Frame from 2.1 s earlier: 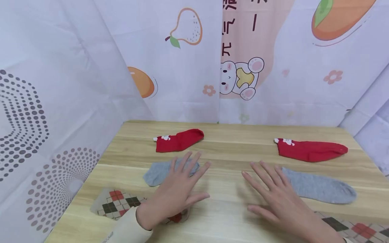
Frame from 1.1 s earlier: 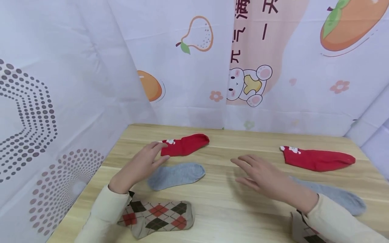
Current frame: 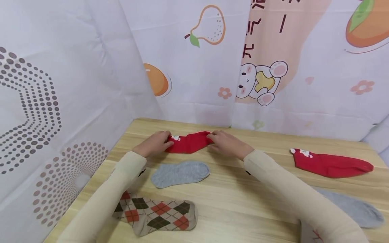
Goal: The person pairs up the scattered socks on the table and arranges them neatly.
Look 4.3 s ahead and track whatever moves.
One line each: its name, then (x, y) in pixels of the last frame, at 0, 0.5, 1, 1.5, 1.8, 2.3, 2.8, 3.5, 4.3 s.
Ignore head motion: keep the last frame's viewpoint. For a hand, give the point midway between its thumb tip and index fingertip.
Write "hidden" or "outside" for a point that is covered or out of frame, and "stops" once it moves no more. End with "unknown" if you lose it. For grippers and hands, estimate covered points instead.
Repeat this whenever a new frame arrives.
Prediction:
red sock with white bear: (188, 143) (189, 142) (190, 141) (197, 144) (205, 148) (222, 162) (235, 184) (246, 207) (245, 217)
left hand: (169, 141) (168, 140) (166, 137) (172, 140) (178, 144) (191, 154) (202, 173) (214, 193) (216, 204)
right hand: (207, 144) (210, 139) (214, 137) (225, 139) (234, 144) (255, 160) (274, 185) (288, 209) (285, 222)

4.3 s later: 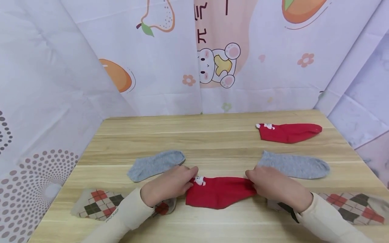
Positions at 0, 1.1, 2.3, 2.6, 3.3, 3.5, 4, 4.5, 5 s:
red sock with white bear: (219, 192) (225, 199) stops
red sock with white bear: (288, 133) (288, 133) (288, 134) (287, 139) (281, 134) (278, 132) (270, 132) (255, 136) (240, 144)
left hand: (191, 185) (212, 161) (266, 127) (263, 131) (254, 126) (251, 124) (241, 127) (226, 131) (210, 139)
right hand: (253, 188) (286, 138) (309, 131) (313, 134) (313, 133) (310, 133) (302, 133) (286, 136) (272, 141)

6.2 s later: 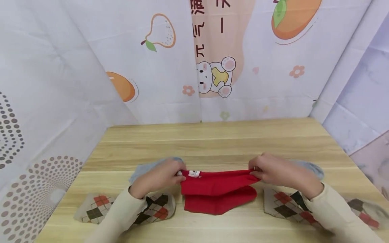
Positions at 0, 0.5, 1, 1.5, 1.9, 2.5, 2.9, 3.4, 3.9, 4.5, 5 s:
red sock with white bear: (215, 183) (216, 195) (216, 195) (216, 195) (216, 194) (217, 180) (217, 169) (217, 155) (218, 141) (218, 127) (217, 127)
left hand: (183, 181) (186, 191) (183, 189) (205, 215) (205, 219) (208, 200) (211, 187) (212, 168) (213, 150) (213, 134) (210, 136)
right hand: (254, 176) (253, 190) (248, 186) (228, 217) (227, 219) (227, 195) (227, 181) (226, 164) (225, 148) (227, 130) (229, 132)

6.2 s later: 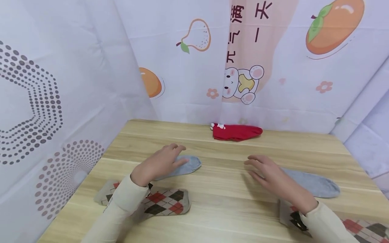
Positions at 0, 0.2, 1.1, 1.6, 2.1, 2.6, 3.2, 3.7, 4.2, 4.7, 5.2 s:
gray ankle sock: (185, 166) (185, 166) (185, 166) (174, 166) (180, 166) (184, 165) (216, 178) (231, 184) (242, 191) (243, 198) (253, 200)
left hand: (184, 156) (176, 157) (154, 161) (155, 164) (163, 160) (166, 159) (186, 170) (197, 178) (212, 181) (212, 186) (218, 184)
right hand: (246, 170) (233, 168) (196, 158) (198, 167) (203, 168) (213, 165) (242, 180) (256, 188) (267, 193) (264, 198) (266, 194)

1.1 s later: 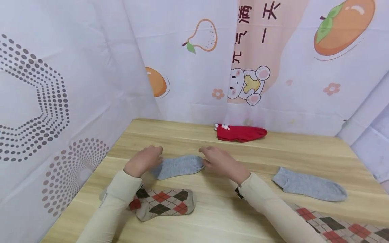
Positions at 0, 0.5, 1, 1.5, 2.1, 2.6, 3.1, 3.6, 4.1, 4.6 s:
gray ankle sock: (177, 166) (182, 166) (188, 167) (191, 166) (226, 181) (241, 187) (252, 193) (253, 200) (264, 203) (264, 203)
left hand: (159, 161) (159, 164) (168, 159) (170, 159) (190, 170) (202, 178) (216, 182) (216, 187) (223, 185) (248, 181)
right hand: (200, 158) (203, 168) (207, 168) (218, 166) (247, 181) (261, 190) (272, 195) (269, 200) (272, 196) (285, 187)

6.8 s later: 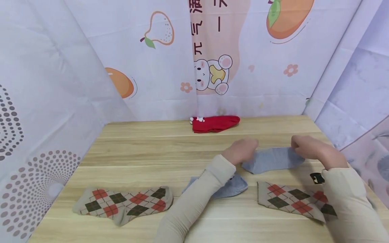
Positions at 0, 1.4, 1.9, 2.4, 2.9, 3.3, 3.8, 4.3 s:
gray ankle sock: (227, 188) (227, 188) (227, 188) (227, 188) (227, 188) (208, 194) (210, 187) (206, 178)
gray ankle sock: (273, 159) (246, 149) (224, 166) (210, 183) (212, 182) (211, 182) (212, 177) (207, 169)
left hand: (252, 152) (218, 147) (198, 164) (190, 179) (194, 179) (196, 205) (198, 199) (198, 187)
right hand: (297, 147) (275, 143) (257, 158) (243, 175) (240, 176) (230, 198) (231, 194) (228, 182)

